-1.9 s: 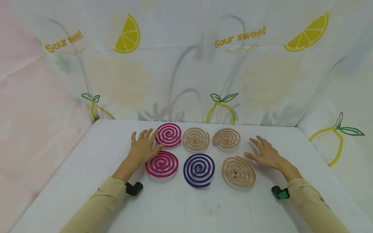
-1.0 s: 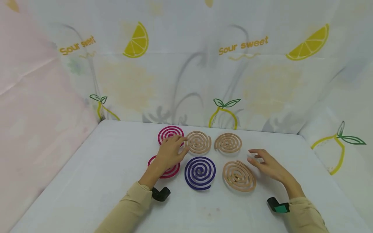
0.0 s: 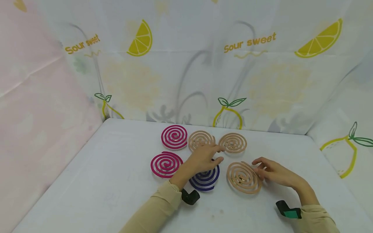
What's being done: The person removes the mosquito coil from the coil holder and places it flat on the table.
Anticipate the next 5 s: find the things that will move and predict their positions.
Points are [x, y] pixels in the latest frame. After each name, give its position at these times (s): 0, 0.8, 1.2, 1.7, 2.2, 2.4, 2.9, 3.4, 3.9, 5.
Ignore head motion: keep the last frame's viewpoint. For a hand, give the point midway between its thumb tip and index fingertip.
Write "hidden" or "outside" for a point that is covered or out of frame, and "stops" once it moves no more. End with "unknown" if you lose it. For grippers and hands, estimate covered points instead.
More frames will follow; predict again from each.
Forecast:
tan mosquito coil: [244, 178] [243, 177] [243, 178] [244, 176] [244, 176] [244, 176] [244, 175] [245, 173] [248, 167] [257, 159]
left hand: [220, 156] [229, 170] [229, 174] [229, 174] [231, 173] [230, 173] [230, 172] [231, 171] [235, 164] [243, 151]
right hand: [251, 168] [251, 172] [250, 173] [249, 172] [250, 171] [250, 170] [250, 169] [252, 166] [256, 160] [260, 150]

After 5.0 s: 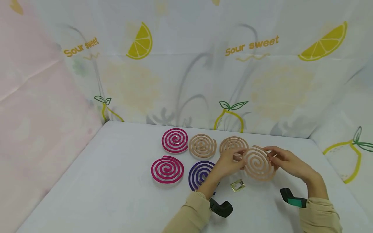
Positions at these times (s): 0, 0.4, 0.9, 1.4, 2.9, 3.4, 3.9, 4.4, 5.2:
tan mosquito coil: [259, 163] [260, 161] [264, 162] [265, 165] [265, 171] stops
left hand: [245, 156] [245, 153] [247, 155] [249, 159] [251, 168] [251, 170] [251, 172] [251, 172] [229, 144]
right hand: [262, 154] [264, 152] [267, 153] [268, 156] [267, 163] [267, 164] [266, 164] [263, 155] [245, 145]

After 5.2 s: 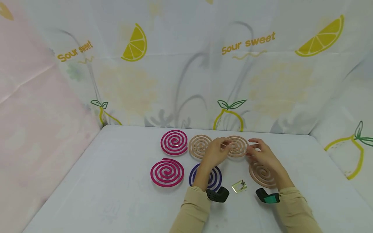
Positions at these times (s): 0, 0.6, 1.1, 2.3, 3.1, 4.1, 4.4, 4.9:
tan mosquito coil: [235, 147] [236, 149] [238, 151] [240, 149] [245, 152] [252, 157] [254, 158] [257, 160]
left hand: [229, 144] [224, 144] [226, 152] [225, 145] [229, 145] [235, 150] [236, 150] [240, 153]
right hand: [245, 144] [245, 146] [247, 145] [249, 143] [253, 145] [259, 148] [260, 148] [261, 150]

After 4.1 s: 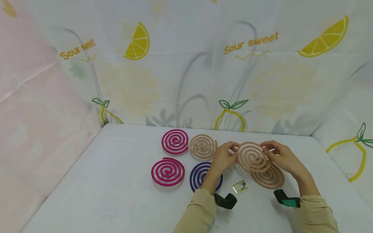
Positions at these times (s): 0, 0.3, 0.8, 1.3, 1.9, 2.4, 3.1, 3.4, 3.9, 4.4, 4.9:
tan mosquito coil: [253, 157] [255, 158] [258, 161] [262, 164] [264, 168] [267, 170] [267, 172] stops
left hand: [236, 150] [237, 151] [241, 154] [244, 157] [247, 162] [249, 165] [250, 166] stops
right hand: [260, 148] [261, 149] [262, 150] [264, 154] [266, 158] [267, 160] stops

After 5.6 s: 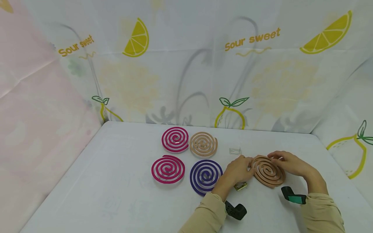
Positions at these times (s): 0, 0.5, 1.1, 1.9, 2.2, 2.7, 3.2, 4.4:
left hand: [252, 165] [253, 164] [251, 158] [234, 159] [225, 158] [216, 157] [209, 157] [196, 165]
right hand: [266, 160] [266, 159] [262, 153] [253, 153] [249, 154] [244, 155] [239, 156] [220, 166]

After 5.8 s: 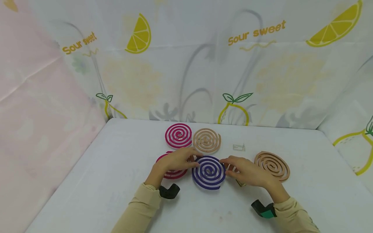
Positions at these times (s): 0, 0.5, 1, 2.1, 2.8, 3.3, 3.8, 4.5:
purple mosquito coil: [209, 172] [209, 170] [212, 166] [221, 162] [225, 161] [230, 160] [234, 159] [239, 158]
left hand: [198, 163] [199, 161] [200, 154] [206, 152] [210, 152] [214, 151] [218, 151] [222, 151]
right hand: [220, 169] [219, 166] [220, 160] [229, 154] [232, 152] [237, 150] [242, 148] [246, 148]

